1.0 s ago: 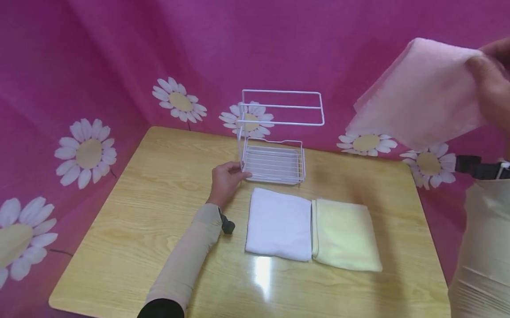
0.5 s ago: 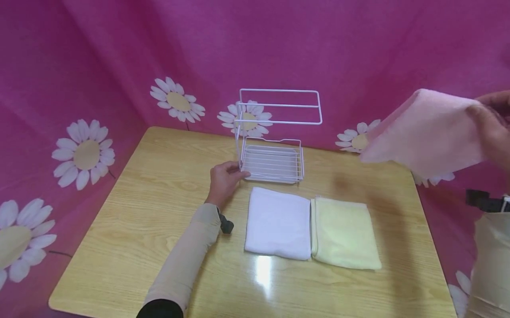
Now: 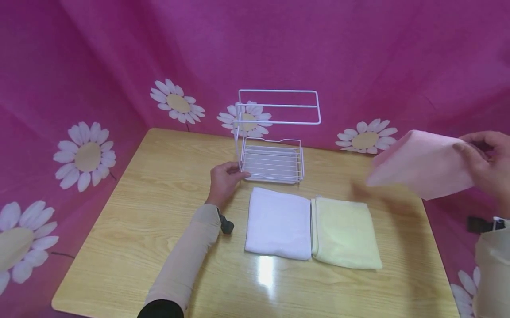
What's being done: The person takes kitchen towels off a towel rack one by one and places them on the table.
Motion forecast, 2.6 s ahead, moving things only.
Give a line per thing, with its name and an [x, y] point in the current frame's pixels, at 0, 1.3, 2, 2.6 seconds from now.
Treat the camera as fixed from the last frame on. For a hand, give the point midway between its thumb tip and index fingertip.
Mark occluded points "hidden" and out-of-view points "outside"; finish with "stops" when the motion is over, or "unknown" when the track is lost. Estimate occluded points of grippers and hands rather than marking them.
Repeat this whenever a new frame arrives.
pink kitchen towel: [424, 163] [416, 202] [411, 217] [403, 223]
right hand: [454, 142] [434, 187] [431, 215] [421, 242]

